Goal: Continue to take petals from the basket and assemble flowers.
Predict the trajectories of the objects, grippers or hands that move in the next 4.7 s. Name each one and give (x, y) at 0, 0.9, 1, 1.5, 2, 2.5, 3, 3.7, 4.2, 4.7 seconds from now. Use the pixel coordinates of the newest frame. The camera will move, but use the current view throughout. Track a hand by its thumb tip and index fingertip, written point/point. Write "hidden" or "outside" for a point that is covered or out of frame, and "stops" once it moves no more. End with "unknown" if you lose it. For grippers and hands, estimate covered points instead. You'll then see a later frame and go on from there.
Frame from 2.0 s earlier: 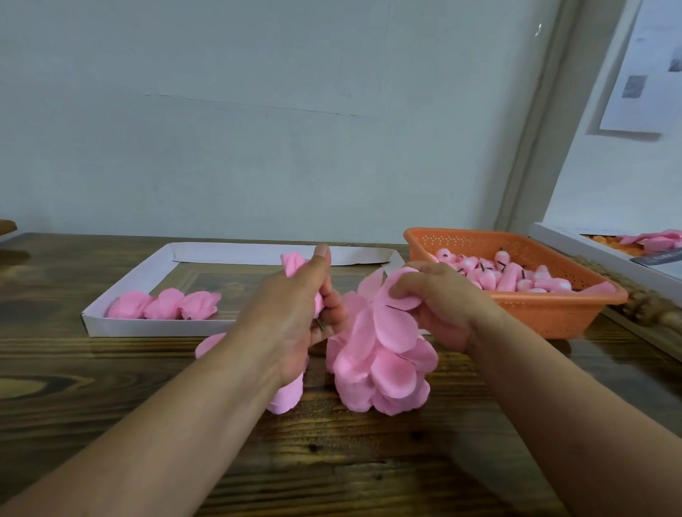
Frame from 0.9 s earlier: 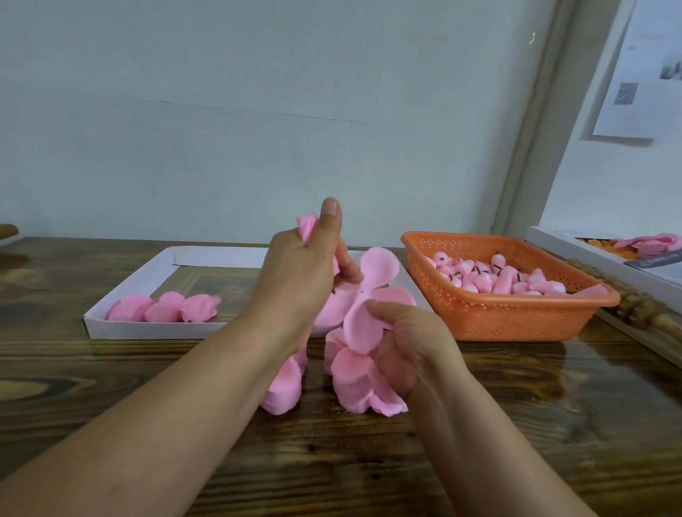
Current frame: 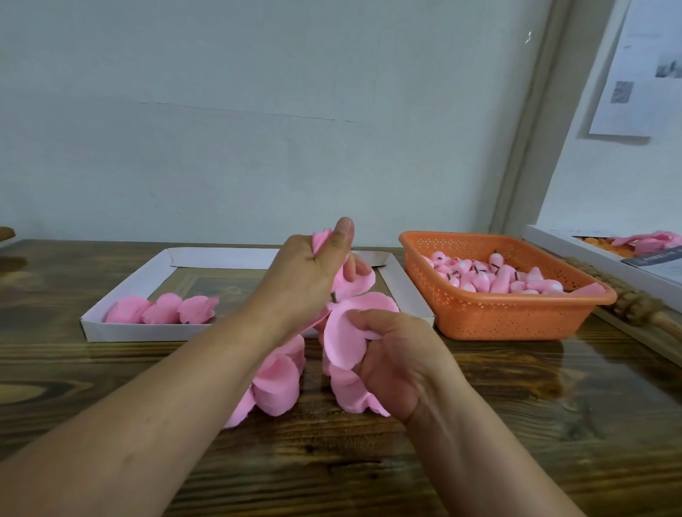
pink flower bud on a short stem: (324, 247) (314, 275) (313, 277) (323, 285) (333, 296) (339, 298) (339, 302) (346, 274) (356, 289) (369, 279)
pink five-petal layer: (350, 309) (332, 329) (329, 323) (333, 345) (343, 352) (339, 355) (338, 366) (334, 330) (350, 340) (356, 327)
left hand: (347, 214)/(349, 283) (333, 242)/(336, 304) (332, 243)/(337, 303) (346, 254)/(350, 310) (358, 277)/(362, 329) (355, 297)/(361, 314) (365, 305)/(339, 239) (349, 372)/(353, 380) (341, 315)/(410, 386) (378, 348)/(381, 342)
right hand: (341, 320)/(345, 314) (378, 278)/(317, 297) (376, 275)/(313, 293) (339, 283)/(300, 311) (324, 302)/(317, 323) (330, 305)/(332, 282) (328, 302)/(330, 307) (363, 271)/(366, 276) (367, 282)/(370, 284) (372, 271)/(383, 276)

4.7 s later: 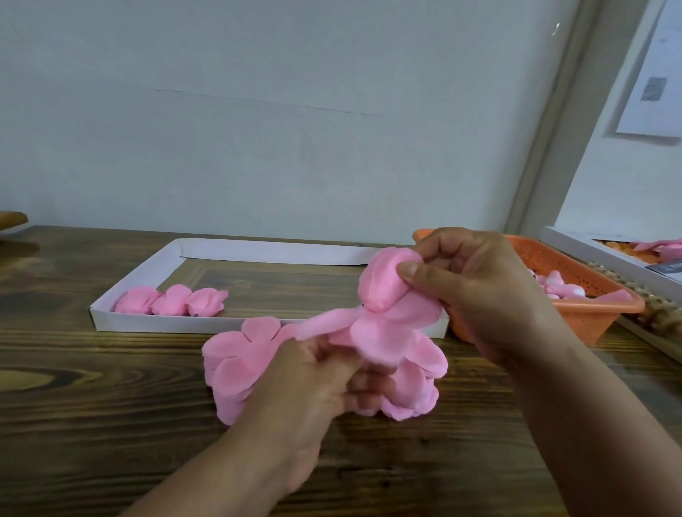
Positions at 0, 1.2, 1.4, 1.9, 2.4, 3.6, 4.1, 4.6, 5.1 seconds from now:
pink flower bud on a short stem: (388, 278) (392, 282) (393, 283) (394, 288) (380, 292) (355, 331) (359, 341) (360, 381) (354, 374)
pink five-petal layer: (373, 328) (369, 334) (371, 336) (368, 343) (367, 347) (342, 359) (340, 368) (338, 400) (337, 396)
left hand: (396, 352)/(399, 345) (403, 370)/(391, 324) (369, 346)/(383, 330) (346, 333)/(360, 353) (347, 323)/(359, 311) (376, 384)/(383, 371) (344, 352)/(361, 345) (355, 371)/(364, 356) (350, 413)/(359, 396)
right hand: (391, 270)/(404, 275) (401, 276)/(408, 281) (400, 277)/(409, 284) (412, 286)/(410, 289) (390, 284)/(394, 287) (366, 329)/(374, 345) (370, 348)/(377, 364) (358, 368)/(319, 355) (354, 367)/(354, 378)

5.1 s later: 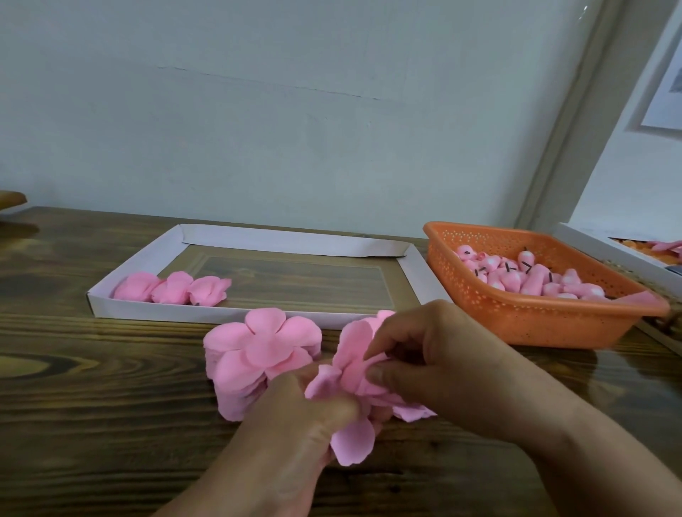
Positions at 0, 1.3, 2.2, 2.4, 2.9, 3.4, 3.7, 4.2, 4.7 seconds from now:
pink flower bud on a short stem: (364, 373) (363, 348) (369, 353) (363, 347) (372, 351) (371, 348) (376, 353) (363, 340) (369, 342)
pink five-petal layer: (346, 397) (356, 374) (369, 381) (365, 377) (370, 382) (367, 386) (368, 391) (360, 370) (355, 370)
left hand: (360, 415)/(369, 396) (397, 368)/(380, 329) (385, 380)/(390, 351) (378, 372)/(388, 349) (385, 384)/(402, 369) (391, 388)/(405, 383) (400, 389)/(409, 385) (380, 361)/(389, 349) (345, 337)/(376, 353)
right hand: (365, 366)/(366, 378) (372, 343)/(377, 349) (388, 327)/(377, 310) (403, 331)/(377, 308) (410, 356)/(384, 324) (382, 363)/(371, 335) (380, 358)/(366, 339) (364, 327)/(359, 321) (376, 325)/(370, 324)

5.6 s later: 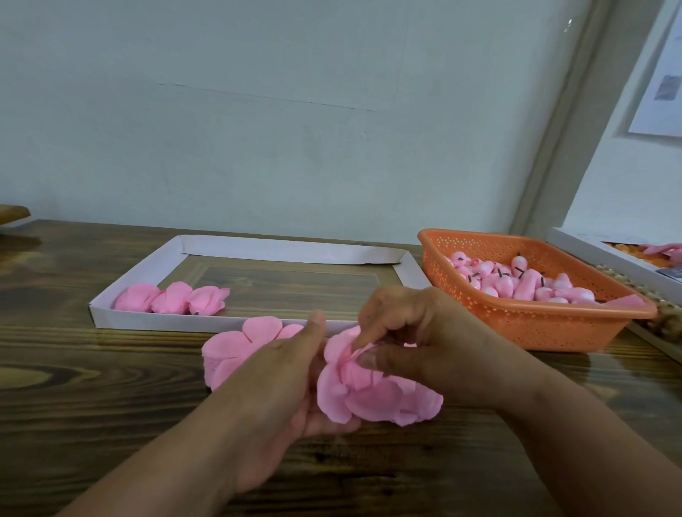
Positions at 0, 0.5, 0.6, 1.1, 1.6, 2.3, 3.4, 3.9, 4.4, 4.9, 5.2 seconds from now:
pink flower bud on a short stem: (359, 366) (359, 370) (361, 369) (356, 368) (357, 370) (355, 366) (352, 365) (359, 358) (358, 355) (351, 362) (345, 362)
pink five-petal layer: (354, 386) (352, 393) (354, 393) (350, 388) (353, 396) (344, 395) (358, 387) (366, 382) (370, 383) (361, 387) (353, 389)
left hand: (331, 317)/(372, 356) (355, 356)/(378, 367) (367, 363)/(386, 366) (331, 330)/(369, 353) (357, 383)/(374, 376) (352, 380)/(364, 377) (329, 338)/(362, 370) (334, 329)/(371, 353) (357, 345)/(366, 352) (321, 356)/(354, 365) (307, 343)/(340, 368)
right hand: (358, 360)/(348, 364) (359, 360)/(348, 356) (359, 355)/(349, 352) (356, 359)/(349, 355) (351, 359)/(341, 342) (364, 378)/(341, 355) (345, 342)/(339, 351) (352, 344)/(352, 341) (354, 336)/(360, 338) (354, 345)/(355, 350) (349, 343)/(350, 351)

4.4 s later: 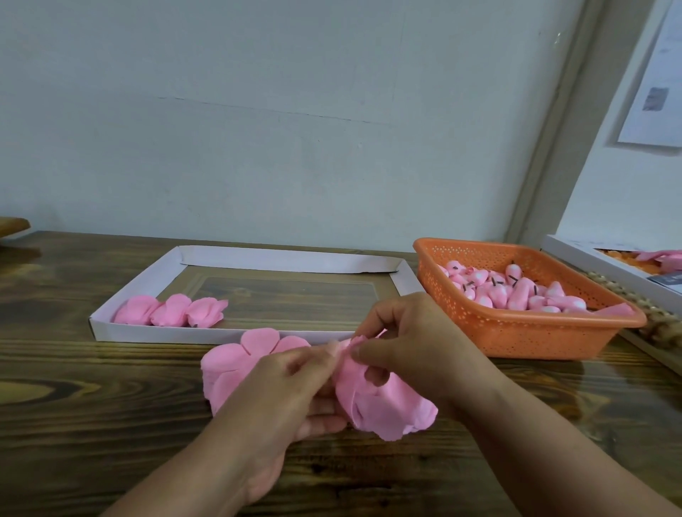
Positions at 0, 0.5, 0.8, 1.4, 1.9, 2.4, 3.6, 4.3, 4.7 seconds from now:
pink flower bud on a short stem: (354, 369) (347, 375) (341, 375) (353, 346) (359, 332) (352, 342) (357, 348) (360, 361) (359, 351)
pink five-petal layer: (365, 397) (357, 399) (349, 402) (356, 373) (351, 365) (355, 382) (355, 366) (360, 371) (359, 357)
left hand: (352, 360)/(362, 365) (317, 369)/(350, 378) (304, 356)/(336, 381) (317, 361)/(351, 350) (346, 345)/(365, 326) (360, 352)/(372, 313) (366, 376)/(384, 360) (365, 371)/(384, 377) (361, 360)/(383, 362)
right hand: (349, 350)/(355, 352) (350, 358)/(351, 364) (345, 356)/(345, 364) (364, 329)/(366, 335) (364, 314)/(369, 322) (354, 338)/(354, 333) (363, 349)/(359, 341) (368, 353)/(363, 348) (369, 340)/(368, 322)

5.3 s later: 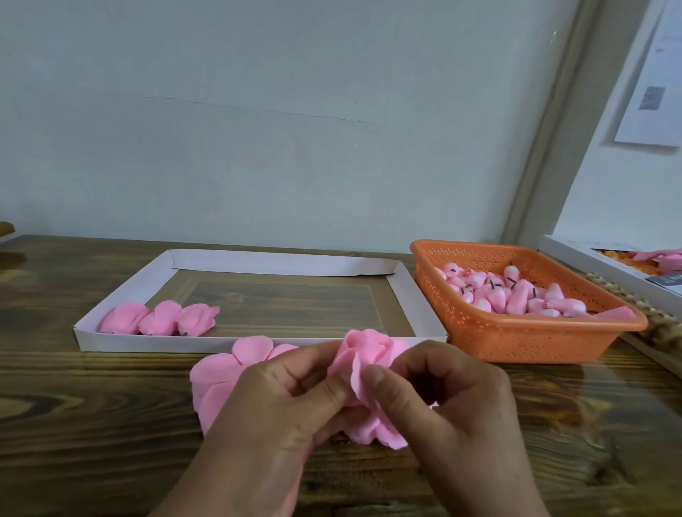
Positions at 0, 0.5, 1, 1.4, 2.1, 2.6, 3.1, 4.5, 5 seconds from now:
pink flower bud on a short stem: (362, 366) (358, 359) (350, 350) (356, 360) (345, 357) (349, 372) (358, 414) (246, 291) (223, 322)
pink five-petal layer: (362, 371) (358, 365) (350, 355) (356, 365) (345, 363) (349, 377) (358, 417) (247, 294) (223, 325)
left hand: (368, 381)/(382, 349) (367, 367)/(375, 334) (351, 363)/(365, 338) (362, 373)/(376, 345) (361, 356)/(369, 326) (383, 429)/(387, 378) (378, 431)/(394, 437) (251, 242)/(264, 289) (248, 287)/(231, 315)
right hand: (366, 387)/(383, 408) (368, 350)/(375, 348) (363, 364)/(361, 349) (367, 348)/(375, 362) (325, 366)/(343, 308) (353, 360)/(362, 367) (358, 394)/(350, 396) (369, 383)/(379, 346) (414, 373)/(418, 349)

